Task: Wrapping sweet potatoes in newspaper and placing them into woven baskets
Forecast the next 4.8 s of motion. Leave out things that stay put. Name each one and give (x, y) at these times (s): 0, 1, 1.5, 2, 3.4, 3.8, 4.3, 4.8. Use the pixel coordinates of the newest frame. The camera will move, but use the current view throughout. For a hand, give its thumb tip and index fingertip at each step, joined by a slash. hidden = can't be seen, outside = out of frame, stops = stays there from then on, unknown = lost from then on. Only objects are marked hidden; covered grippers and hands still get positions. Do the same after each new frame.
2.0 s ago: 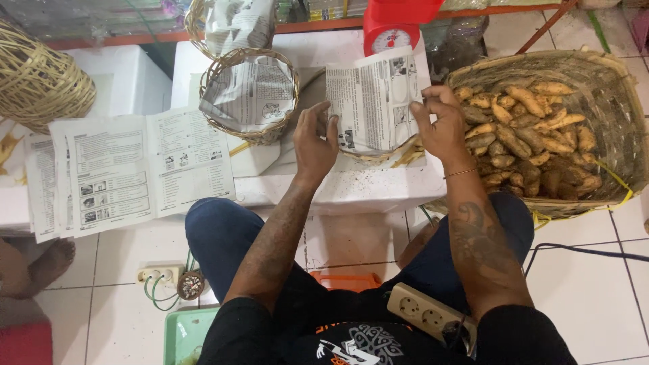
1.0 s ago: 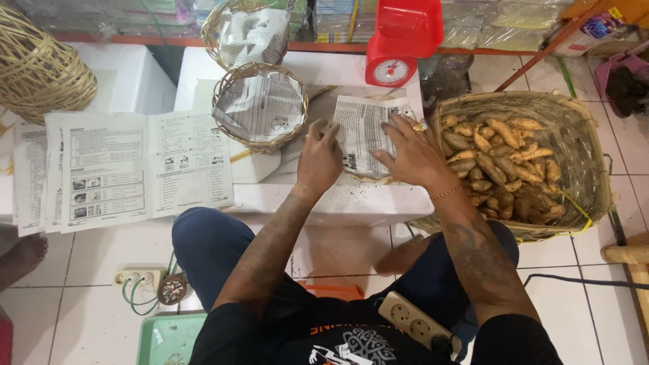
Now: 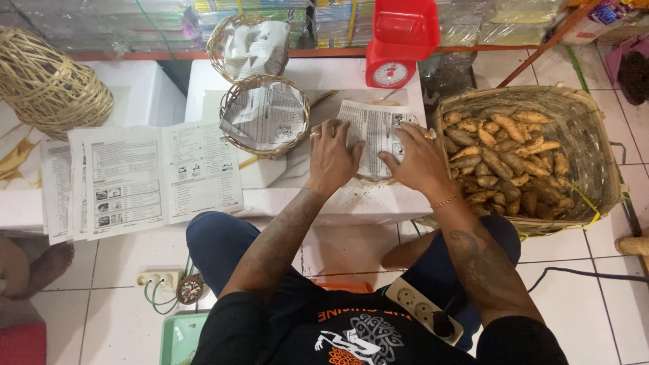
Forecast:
left hand: (361, 148)/(345, 124) (351, 114)/(349, 108) (357, 121)/(357, 111) (356, 122)/(352, 120) (352, 139)/(332, 137) (358, 149)/(335, 148) (368, 112)/(361, 79) (368, 106)/(372, 90)
right hand: (384, 155)/(395, 130) (366, 115)/(357, 96) (371, 118)/(361, 104) (370, 113)/(368, 109) (381, 97)/(385, 83) (400, 124)/(409, 94) (396, 116)/(395, 94) (395, 110)/(387, 102)

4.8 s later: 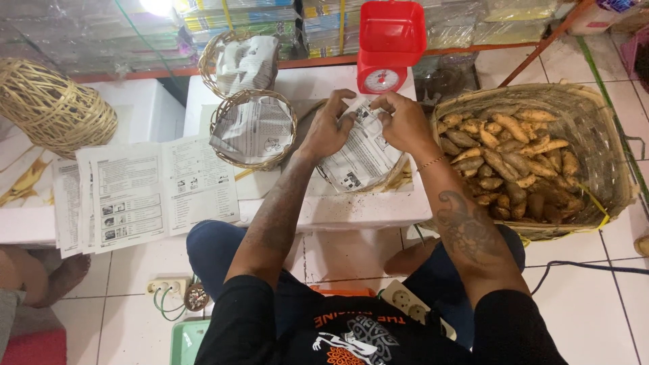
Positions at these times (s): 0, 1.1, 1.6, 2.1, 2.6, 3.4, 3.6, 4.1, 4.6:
printed newspaper sheet: (360, 148) (358, 154) (359, 154) (357, 155) (362, 151) (366, 146) (362, 145) (365, 144) (356, 124)
small woven basket: (362, 150) (362, 150) (362, 150) (362, 150) (362, 150) (362, 150) (362, 150) (366, 145) (357, 124)
left hand: (352, 114)/(354, 98) (356, 121)/(361, 109) (355, 110)/(352, 112) (354, 115)/(346, 110) (356, 165)/(341, 145) (354, 162)/(352, 149) (364, 173)/(349, 142) (349, 170)/(323, 143) (337, 142)/(332, 131)
right hand: (381, 116)/(372, 109) (376, 118)/(371, 108) (375, 113)/(377, 115) (359, 136)/(360, 131) (358, 145)/(349, 131) (385, 142)/(391, 128) (372, 158)/(375, 136) (397, 142)/(416, 128) (391, 123)/(390, 128)

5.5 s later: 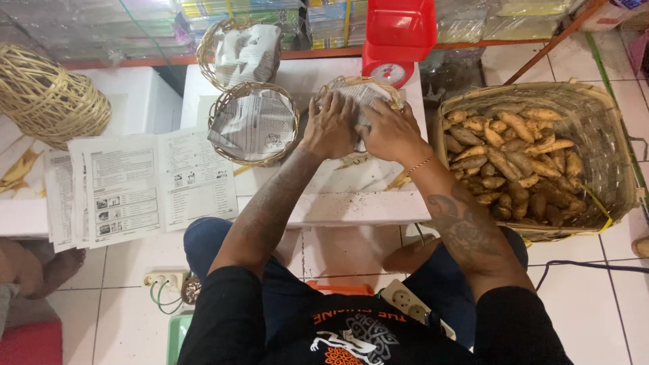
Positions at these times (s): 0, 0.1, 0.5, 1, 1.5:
left hand: (361, 133)/(353, 101) (357, 136)/(345, 103) (361, 138)/(341, 95) (370, 133)/(354, 98) (368, 160)/(363, 142)
right hand: (360, 128)/(361, 109) (359, 131)/(366, 108) (363, 139)/(378, 112) (373, 129)/(383, 116) (376, 152)/(377, 144)

